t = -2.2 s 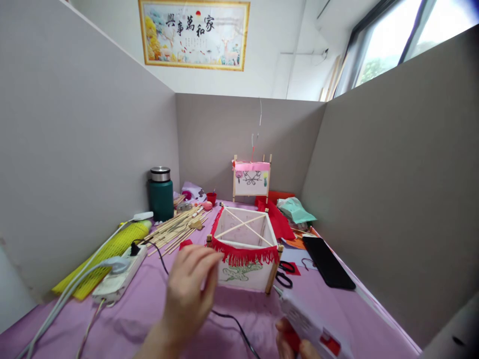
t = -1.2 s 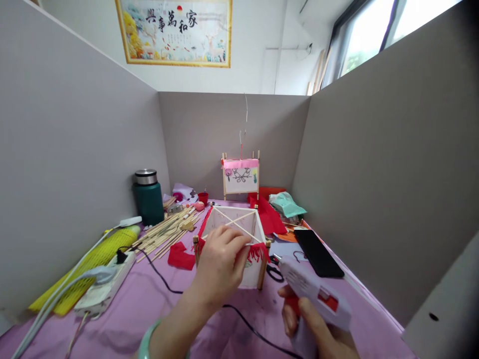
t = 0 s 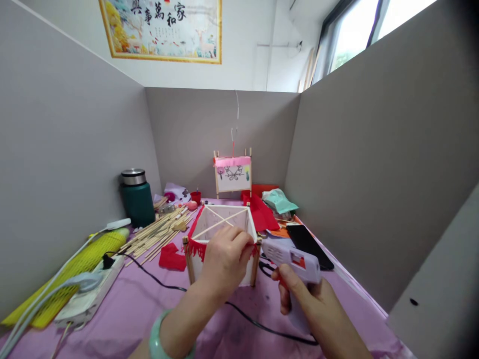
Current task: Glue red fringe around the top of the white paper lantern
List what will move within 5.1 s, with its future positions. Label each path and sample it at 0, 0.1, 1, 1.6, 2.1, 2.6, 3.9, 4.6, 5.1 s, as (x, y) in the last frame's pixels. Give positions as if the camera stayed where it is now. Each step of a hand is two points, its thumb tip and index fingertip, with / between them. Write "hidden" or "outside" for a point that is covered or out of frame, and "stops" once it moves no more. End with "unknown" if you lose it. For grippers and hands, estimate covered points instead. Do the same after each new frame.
lavender hot glue gun: (292, 263) (290, 264) (288, 264) (289, 265) (295, 269) (301, 272) (303, 275) stops
right hand: (279, 263)/(275, 288) (277, 263)/(274, 292) (276, 266)/(272, 292) (277, 266)/(273, 294) (285, 271)/(282, 306) (288, 272)/(283, 304) (289, 276)/(283, 313) (290, 276)/(280, 301) (290, 277)/(285, 312)

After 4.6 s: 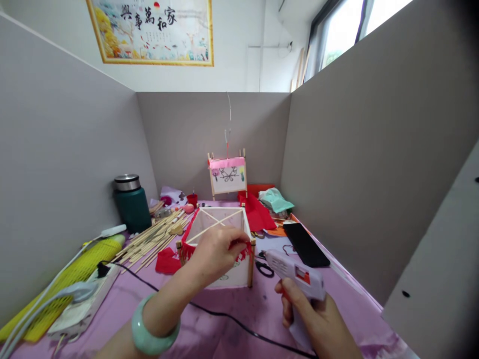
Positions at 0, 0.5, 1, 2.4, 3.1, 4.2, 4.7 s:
lavender hot glue gun: (296, 275) (297, 276) (297, 278) (269, 250) (267, 252) (268, 251) (272, 253)
red fringe trim: (219, 254) (218, 255) (218, 254) (233, 251) stops
left hand: (244, 243)/(253, 245) (248, 242)/(252, 245) (241, 238)/(246, 238) (229, 244)/(232, 249) stops
right hand: (283, 275)/(275, 301) (283, 276)/(280, 311) (283, 279)/(285, 320) (256, 248)/(257, 277) (254, 253)/(262, 287) (255, 251)/(263, 288) (259, 253)/(263, 285)

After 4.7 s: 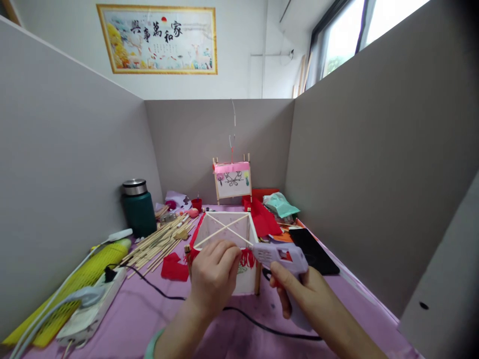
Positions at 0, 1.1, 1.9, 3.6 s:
lavender hot glue gun: (281, 259) (293, 285) (297, 289) hidden
red fringe trim: (242, 257) (239, 257) (241, 258) (223, 262)
left hand: (238, 254)/(243, 255) (235, 248)/(241, 255) (240, 249)/(248, 250) (191, 247)/(196, 245)
right hand: (268, 260)/(273, 293) (280, 283)/(280, 314) (285, 288)/(280, 318) unknown

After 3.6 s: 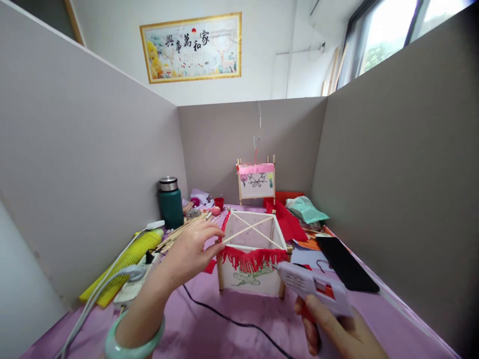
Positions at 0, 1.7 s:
red fringe trim: (252, 259) (228, 255)
left hand: (223, 241)/(227, 240) (216, 250)/(222, 248)

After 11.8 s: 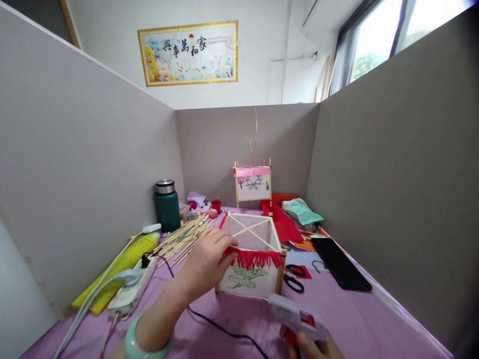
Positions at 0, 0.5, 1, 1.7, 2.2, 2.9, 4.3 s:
lavender hot glue gun: hidden (293, 271) (277, 260) (275, 260) (277, 261) (281, 264) (312, 300)
left hand: (234, 251)/(238, 249) (241, 250)/(243, 253) (239, 250)/(241, 256) (239, 251)/(242, 257) (239, 251)/(243, 257) (243, 251)/(245, 255) (240, 247)/(244, 251)

